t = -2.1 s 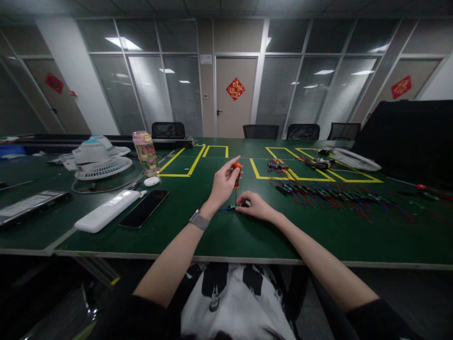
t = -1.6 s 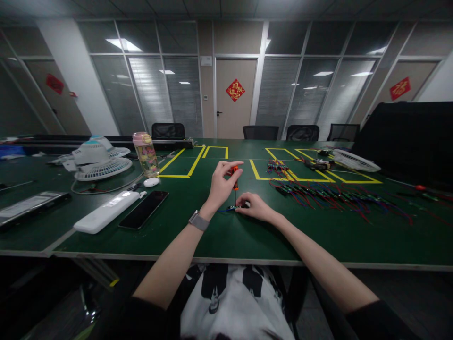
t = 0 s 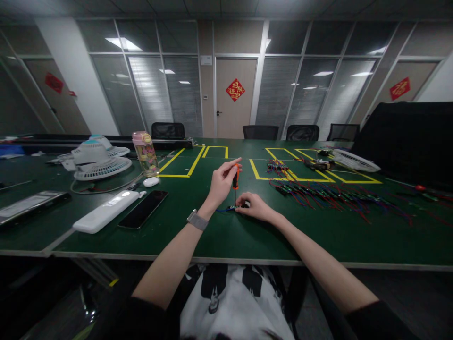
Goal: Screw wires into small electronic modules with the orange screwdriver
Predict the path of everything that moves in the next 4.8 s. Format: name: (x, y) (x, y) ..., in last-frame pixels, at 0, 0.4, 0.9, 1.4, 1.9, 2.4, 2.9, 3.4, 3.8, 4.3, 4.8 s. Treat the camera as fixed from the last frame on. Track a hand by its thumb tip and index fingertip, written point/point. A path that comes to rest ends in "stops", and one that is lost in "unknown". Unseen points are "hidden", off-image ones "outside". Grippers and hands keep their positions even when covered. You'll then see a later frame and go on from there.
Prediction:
orange screwdriver: (235, 184) (235, 185) (236, 185) (237, 185) (236, 185) (232, 182) (216, 167) (224, 199) (226, 199) (225, 196) (224, 195)
left hand: (237, 168)/(242, 160) (241, 170)/(242, 161) (239, 168)/(243, 160) (240, 170)/(245, 160) (240, 171)/(242, 160) (233, 169)/(231, 156) (221, 162)/(220, 149) (232, 211)/(229, 203) (235, 210)/(231, 203) (235, 205)/(230, 201) (230, 204)/(229, 197)
right hand: (237, 210)/(236, 208) (236, 210)/(236, 208) (236, 210)/(236, 208) (236, 210)/(236, 208) (237, 210)/(235, 206) (235, 211)/(234, 204) (237, 204)/(235, 205) (236, 206)/(235, 207) (236, 205)/(236, 208) (243, 195)/(242, 198) (235, 202)/(235, 204)

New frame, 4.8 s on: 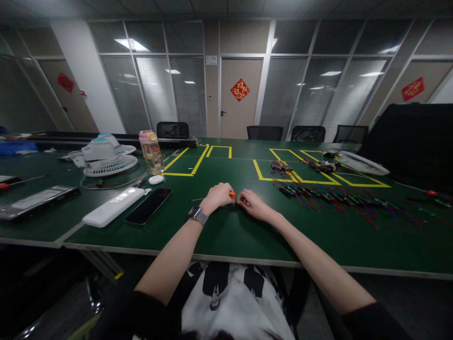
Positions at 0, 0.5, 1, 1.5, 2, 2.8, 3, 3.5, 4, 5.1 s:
orange screwdriver: (227, 195) (226, 195) (223, 189) (224, 189) (225, 188) (225, 202) (222, 200) (226, 203) (228, 205) (224, 198)
small black module with wires: (237, 202) (240, 204) (250, 196) (274, 193) (278, 196) stops
bunch of modules with red and blue wires: (281, 167) (281, 167) (281, 167) (281, 167) (281, 167) (277, 163) (276, 163) (264, 162) (237, 167) (246, 175)
left hand: (233, 203)/(232, 197) (234, 202)/(231, 196) (234, 193)/(230, 191) (233, 193)/(231, 191) (235, 190)/(232, 188) (240, 201)/(244, 199) (235, 201)/(241, 199) (237, 203)/(244, 201) (240, 203)/(246, 201) (239, 193)/(241, 192)
right hand: (238, 201)/(238, 204) (238, 210)/(234, 201) (250, 198)/(251, 197) (279, 194)/(280, 192) (278, 175)/(282, 175) (270, 159)/(283, 162) (273, 161)/(283, 164) (259, 164)/(267, 163) (238, 174)/(237, 170) (235, 201)/(231, 197)

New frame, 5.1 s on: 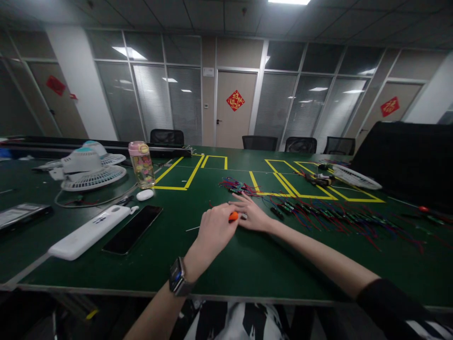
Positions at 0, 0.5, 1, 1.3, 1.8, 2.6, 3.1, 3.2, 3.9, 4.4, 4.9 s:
orange screwdriver: (221, 220) (226, 206) (228, 211) (230, 209) (231, 214) stops
small black module with wires: (242, 216) (235, 232) stops
left hand: (238, 215)/(240, 213) (223, 176)/(237, 182) (227, 181)/(239, 189) (234, 185)/(242, 182) (239, 195)/(248, 192) (242, 197)/(249, 192) (241, 196)/(248, 188) (244, 199)/(248, 191) (239, 193)/(247, 188) (235, 193)/(240, 186) (236, 194)/(243, 187)
right hand: (233, 221)/(228, 216) (232, 236)/(228, 231) (232, 236)/(228, 230) (232, 235)/(227, 232) (232, 236)/(230, 234) (232, 235)/(231, 235) (233, 235)/(231, 232) stops

